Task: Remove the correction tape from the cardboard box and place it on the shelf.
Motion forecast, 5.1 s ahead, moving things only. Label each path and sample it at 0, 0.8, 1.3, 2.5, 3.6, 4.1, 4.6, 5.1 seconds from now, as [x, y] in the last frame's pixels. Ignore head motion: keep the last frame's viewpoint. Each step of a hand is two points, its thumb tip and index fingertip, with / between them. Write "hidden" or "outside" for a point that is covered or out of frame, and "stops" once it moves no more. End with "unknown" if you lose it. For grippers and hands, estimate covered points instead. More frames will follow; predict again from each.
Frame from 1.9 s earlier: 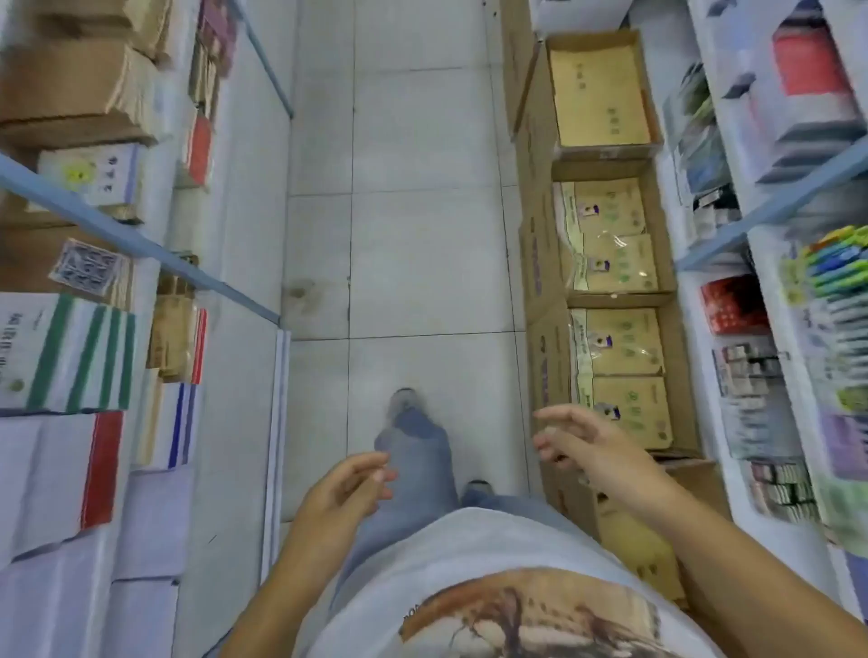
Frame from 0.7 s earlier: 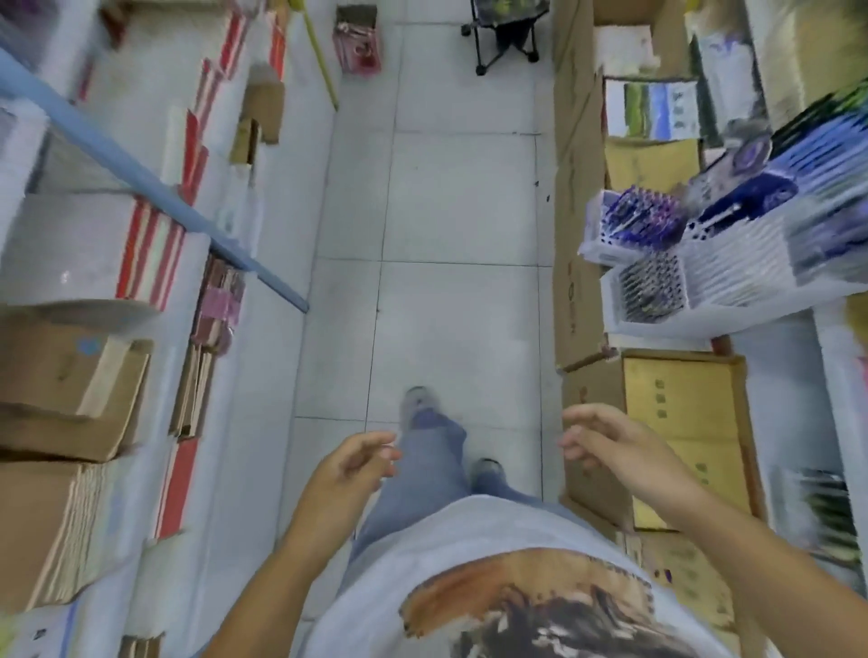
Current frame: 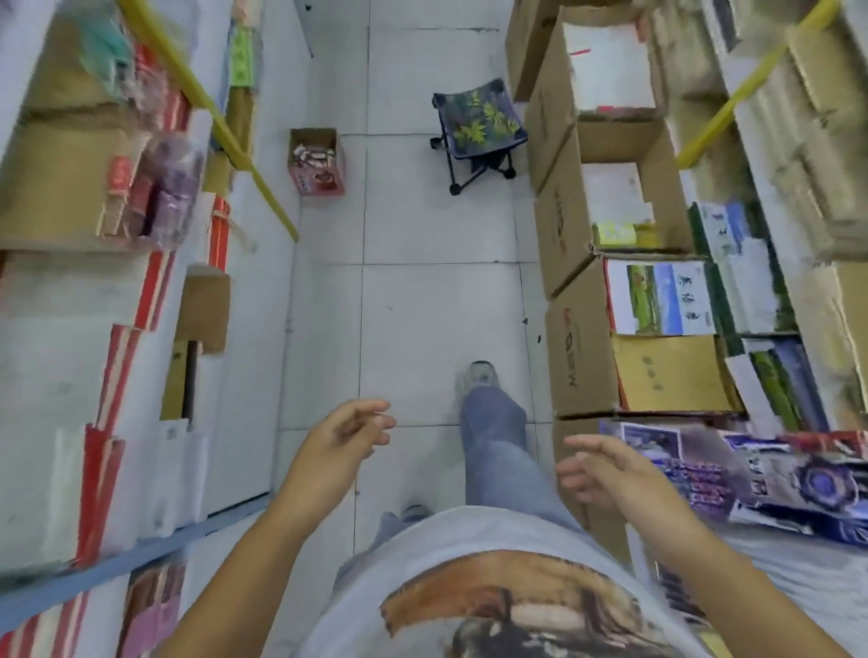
left hand: [376, 419]/[388, 409] [314, 75]/[321, 68] outside outside [319, 170]/[306, 170] [319, 166]/[307, 165] [305, 137]/[289, 143] [272, 78]/[269, 84]
right hand: [579, 457]/[564, 444] [439, 44]/[429, 41] outside outside [318, 164]/[292, 163] [326, 166]/[313, 169] [307, 135]/[295, 138] [285, 75]/[266, 66]

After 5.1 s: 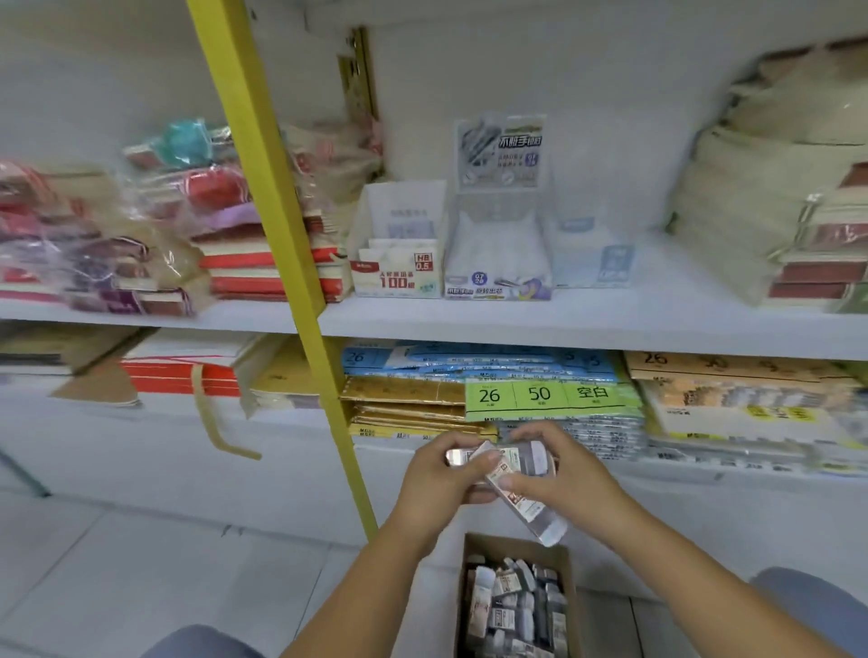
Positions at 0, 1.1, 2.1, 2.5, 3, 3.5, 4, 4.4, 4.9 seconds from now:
clear refill case with red-white label: [526, 499] [459, 326] [375, 194] [380, 214] [379, 214] hidden hidden hidden hidden
clear refill case with red-white label: hidden hidden [343, 274] [349, 271] [338, 270] [348, 242] [376, 195] [380, 217] [354, 210]
clear refill case with red-white label: hidden [423, 320] [311, 278] [319, 276] [307, 275] [309, 269] [301, 268] [305, 268] [317, 268]
left hand: [496, 454]/[488, 451] [436, 343]/[451, 334] [329, 287]/[330, 272] [337, 285]/[336, 271] [327, 283]/[326, 271] [328, 278]/[332, 264] [318, 279]/[320, 264] [322, 281]/[326, 268] [335, 281]/[342, 266]
right hand: [499, 482]/[510, 436] [451, 331]/[427, 277] [374, 180]/[371, 157] [380, 202]/[374, 179] [387, 196]/[371, 169] [355, 211]/[337, 184] [380, 176]/[368, 154] [383, 194]/[377, 179] [367, 182]/[356, 188]

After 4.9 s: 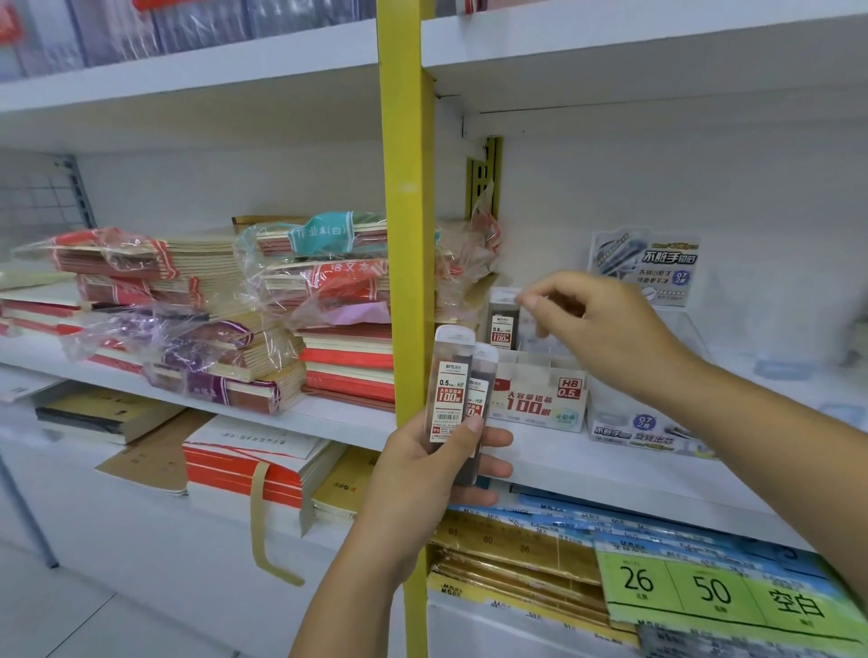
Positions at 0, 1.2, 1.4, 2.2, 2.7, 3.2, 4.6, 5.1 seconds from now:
clear refill case with red-white label: [477, 397] [506, 321] [504, 325] [496, 321] [496, 321] hidden hidden hidden
clear refill case with red-white label: [450, 388] [445, 378] [457, 376] [546, 280] [512, 309] [503, 321] stops
left hand: [479, 412]/[482, 390] [450, 399]/[457, 388] [462, 396]/[470, 388] [526, 399]/[509, 346] [529, 411]/[511, 360] [529, 435]/[518, 381] outside outside
right hand: [526, 296]/[509, 300] [513, 293]/[508, 280] [516, 297]/[505, 283] [567, 256]/[564, 230] [516, 292]/[514, 265] [554, 303]/[528, 272] outside outside

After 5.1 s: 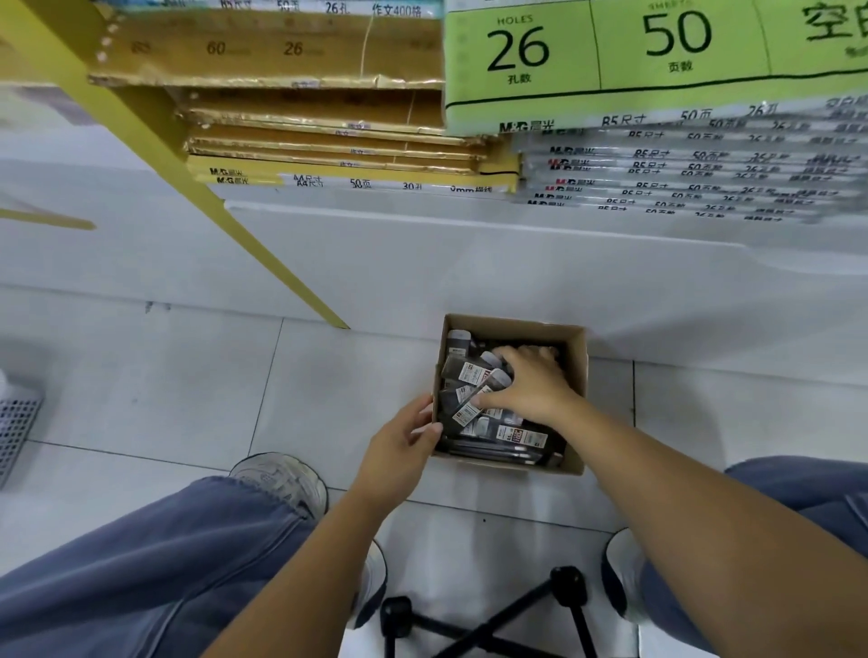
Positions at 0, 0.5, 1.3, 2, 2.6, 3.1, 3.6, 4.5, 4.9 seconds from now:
left hand: [434, 425]/[442, 395] [437, 424]/[441, 393] [440, 423]/[442, 391] [452, 415]/[435, 367] [534, 404]/[566, 322] unknown
right hand: [469, 399]/[486, 354] [479, 425]/[487, 383] [482, 433]/[483, 398] [510, 406]/[508, 377] [620, 369]/[543, 238] unknown

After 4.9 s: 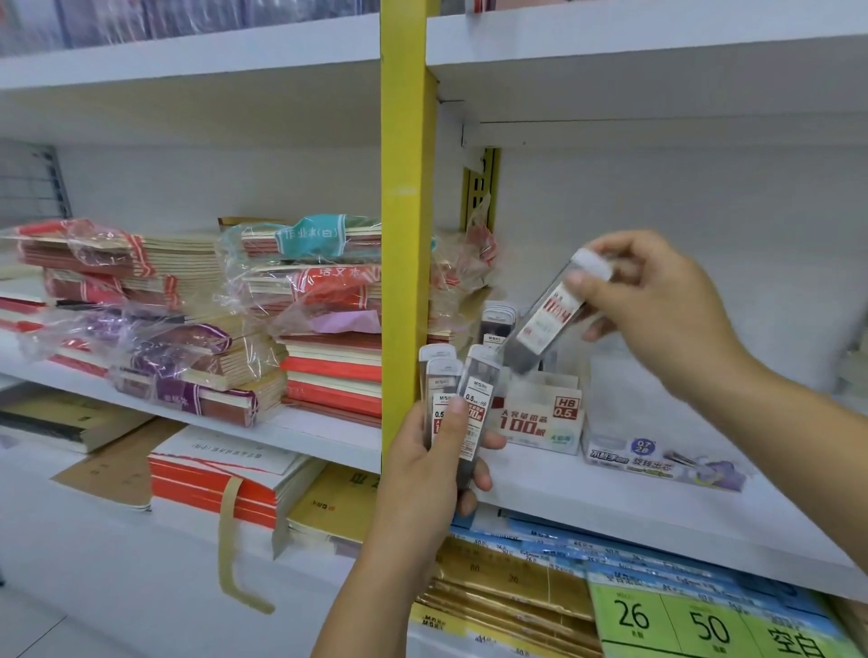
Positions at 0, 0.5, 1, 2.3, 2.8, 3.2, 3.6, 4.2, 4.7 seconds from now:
clear refill case with red-white label: [553, 312] [531, 338] [529, 345] hidden hidden hidden hidden hidden hidden
clear refill case with red-white label: [476, 407] [483, 405] [484, 406] [530, 333] [524, 348] hidden hidden hidden hidden
clear refill case with red-white label: [443, 404] [451, 403] [450, 402] [452, 406] [468, 409] [521, 355] [539, 331] [530, 342] [530, 342]
clear refill case with red-white label: [430, 369] [438, 369] [439, 367] [441, 382] [447, 396] [460, 399] [455, 400] [473, 404] [570, 345]
left hand: [463, 394]/[485, 392] [470, 395]/[489, 393] [473, 394]/[492, 393] [456, 401]/[477, 401] [472, 406]/[486, 401] [469, 402]/[492, 406] [458, 401]/[480, 403] [471, 402]/[493, 410] [534, 401]/[537, 382]
right hand: [567, 276]/[582, 258] [518, 324]/[533, 300] [541, 301]/[528, 291] [532, 306]/[531, 285] [533, 321]/[511, 315] [548, 315]/[545, 302] [548, 307]/[542, 290] [551, 313]/[540, 292] [595, 296]/[588, 278]

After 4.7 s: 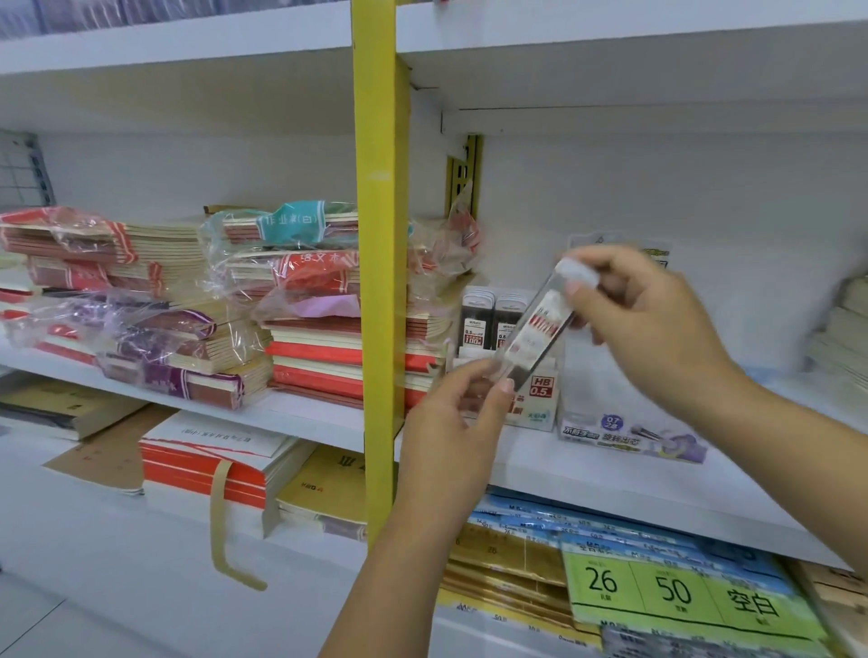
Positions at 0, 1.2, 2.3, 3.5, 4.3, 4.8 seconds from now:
left hand: [507, 380]/[511, 362] [539, 459]/[533, 405] outside outside outside outside
right hand: [564, 278]/[556, 261] [631, 321]/[607, 311] outside outside outside outside

